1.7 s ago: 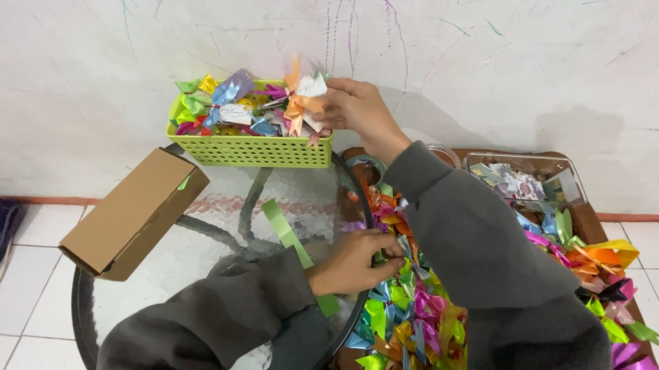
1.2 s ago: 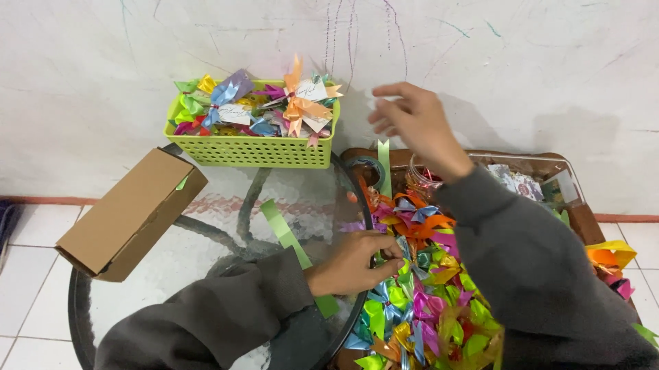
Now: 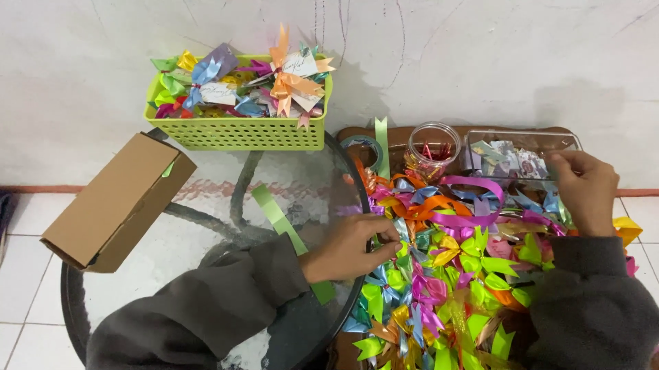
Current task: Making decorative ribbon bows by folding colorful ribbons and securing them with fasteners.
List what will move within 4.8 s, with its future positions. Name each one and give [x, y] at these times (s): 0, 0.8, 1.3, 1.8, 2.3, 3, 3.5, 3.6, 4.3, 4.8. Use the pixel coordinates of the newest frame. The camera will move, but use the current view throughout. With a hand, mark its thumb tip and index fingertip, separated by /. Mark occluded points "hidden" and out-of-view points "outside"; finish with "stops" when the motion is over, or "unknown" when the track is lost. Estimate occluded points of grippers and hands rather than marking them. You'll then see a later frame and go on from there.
small floral paper tag: hidden hidden hidden hidden hidden hidden [569, 141] [564, 135] [411, 206] [394, 221]
left hand: [399, 245]/[398, 246] [399, 244]/[399, 244] [399, 245]/[400, 244] [398, 244]/[397, 246] [398, 245]/[398, 245] [399, 243]/[398, 246] [399, 244]/[401, 242] [399, 242]/[403, 238] [403, 235]/[402, 219] [387, 211]/[386, 197]
right hand: [553, 156]/[550, 157] [522, 164]/[537, 151] [520, 160]/[532, 156] [524, 162]/[530, 151] [522, 157]/[534, 154] [546, 154]/[542, 158] [585, 142]/[582, 128] [582, 136]/[578, 123] [421, 203]/[414, 188] [402, 241]/[398, 232]

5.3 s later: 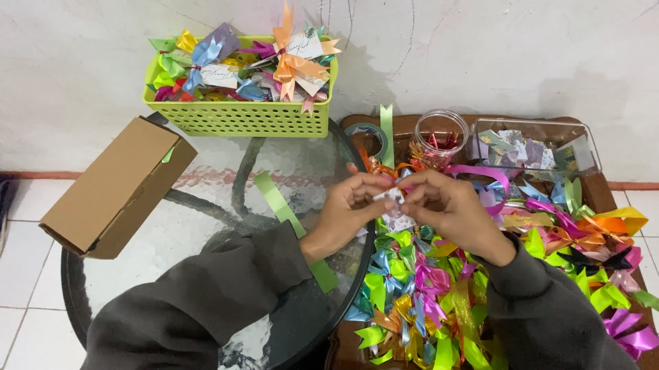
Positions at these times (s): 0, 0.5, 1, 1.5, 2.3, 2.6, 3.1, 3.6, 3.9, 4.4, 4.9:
small floral paper tag: [394, 209] [383, 195] [382, 195] [378, 192] [379, 192] [378, 192] [378, 197] [369, 197] [371, 196] [366, 189] [374, 208]
orange ribbon strip: hidden [435, 192] [423, 191] [433, 172] [404, 212] [405, 210] [411, 170] stops
pink ribbon bow: hidden hidden hidden hidden hidden hidden [414, 173] [418, 176] [419, 179] [414, 214] [409, 205]
left hand: [396, 201]/[392, 180] [386, 193]/[384, 201] [382, 193]/[380, 203] [380, 188]/[371, 203] [380, 189]/[378, 197] [378, 190]/[377, 197] [384, 192]/[370, 202] [386, 197]/[381, 188] [389, 199]/[396, 191] [381, 189]/[390, 190] [402, 212]/[404, 207]
right hand: [401, 211]/[393, 183] [426, 202]/[421, 179] [433, 198]/[430, 189] [463, 172]/[453, 178] [408, 197]/[401, 187] [408, 196]/[407, 187] [428, 185]/[422, 177] [435, 181]/[422, 172] [430, 199]/[426, 179] [425, 215]/[416, 212] [411, 204]/[404, 204]

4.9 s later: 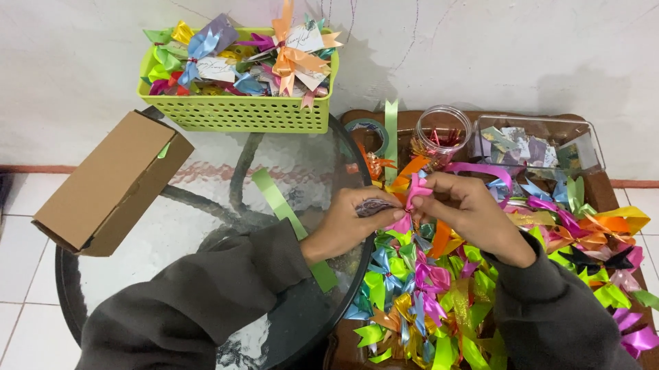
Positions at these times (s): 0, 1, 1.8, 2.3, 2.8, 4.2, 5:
pink ribbon bow: [411, 203] [399, 200] [398, 200] [402, 198] [400, 199] [397, 200] [393, 192]
left hand: [404, 211]/[405, 205] [397, 200]/[402, 199] [396, 199]/[403, 202] [395, 199]/[401, 198] [397, 203]/[400, 198] [390, 206]/[398, 203] [402, 202]/[400, 203]

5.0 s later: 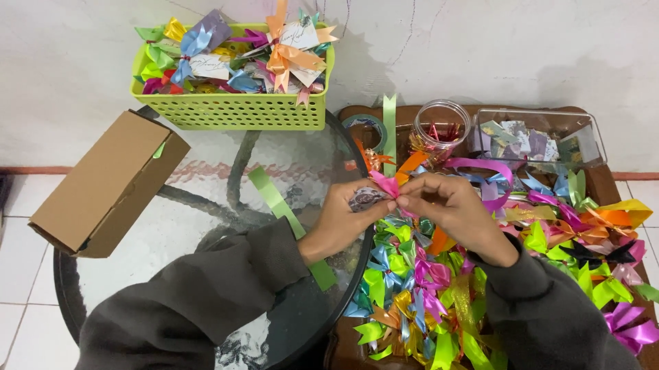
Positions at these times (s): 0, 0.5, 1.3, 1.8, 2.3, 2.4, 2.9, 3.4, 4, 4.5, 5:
small floral paper tag: [366, 197] [364, 196] [366, 194] [363, 193] [370, 205] [370, 203] [369, 201] [361, 197] [358, 185] [372, 186] [388, 181]
pink ribbon bow: [390, 189] [386, 190] [392, 182] [410, 202] [406, 206] [405, 205] [404, 200] [395, 203] [399, 198] [385, 206] [402, 193]
left hand: [399, 199]/[397, 200] [399, 197]/[394, 200] [384, 194]/[399, 188] [378, 190]/[390, 184] [396, 213]/[401, 201] [395, 210]/[400, 197] [392, 201]/[396, 196] [391, 193]/[394, 193] [375, 181]/[387, 177] [380, 182]/[391, 179] [382, 183]/[394, 167]
right hand: [401, 204]/[393, 197] [400, 202]/[399, 193] [408, 193]/[404, 188] [419, 204]/[409, 201] [405, 216]/[398, 215] [398, 209]/[388, 202] [402, 208]/[399, 188] [402, 205]/[398, 188] [389, 203]/[390, 206] [376, 208]/[377, 210] [396, 193]/[402, 200]

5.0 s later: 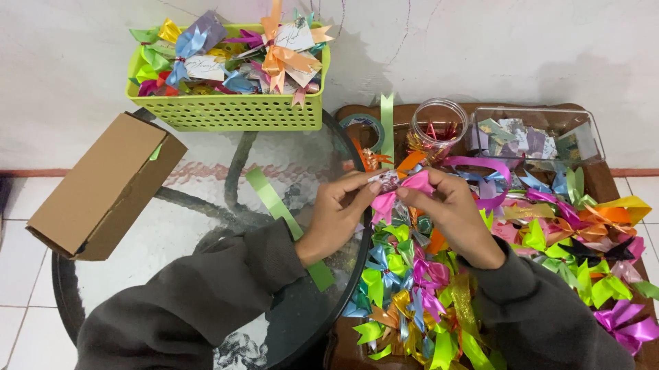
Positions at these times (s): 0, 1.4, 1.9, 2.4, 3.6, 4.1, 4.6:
small floral paper tag: [384, 181] [392, 190] hidden hidden hidden hidden [404, 212]
left hand: [378, 183]/[390, 166] [388, 192]/[393, 186] [389, 192]/[393, 185] [394, 198]/[394, 188] [381, 185]/[387, 187] [380, 189]/[385, 188] [386, 200]/[392, 195]
right hand: [392, 192]/[398, 199] [390, 193]/[392, 199] [397, 195]/[405, 182] [393, 190]/[393, 194] [387, 198]/[389, 194] [387, 199]/[388, 193] [387, 193]/[393, 193]

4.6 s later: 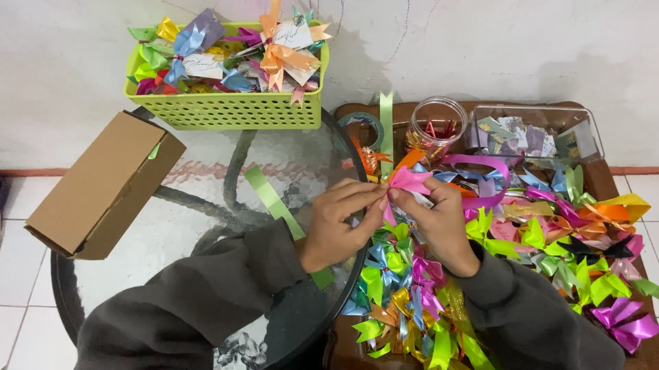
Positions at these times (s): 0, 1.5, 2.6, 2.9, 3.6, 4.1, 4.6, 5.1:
right hand: [386, 191]/[392, 191] [389, 191]/[393, 195] [386, 196]/[394, 198] [390, 191]/[395, 201] [383, 198]/[399, 207] [385, 195]/[391, 196] [384, 201]/[389, 196] [388, 197]/[388, 188]

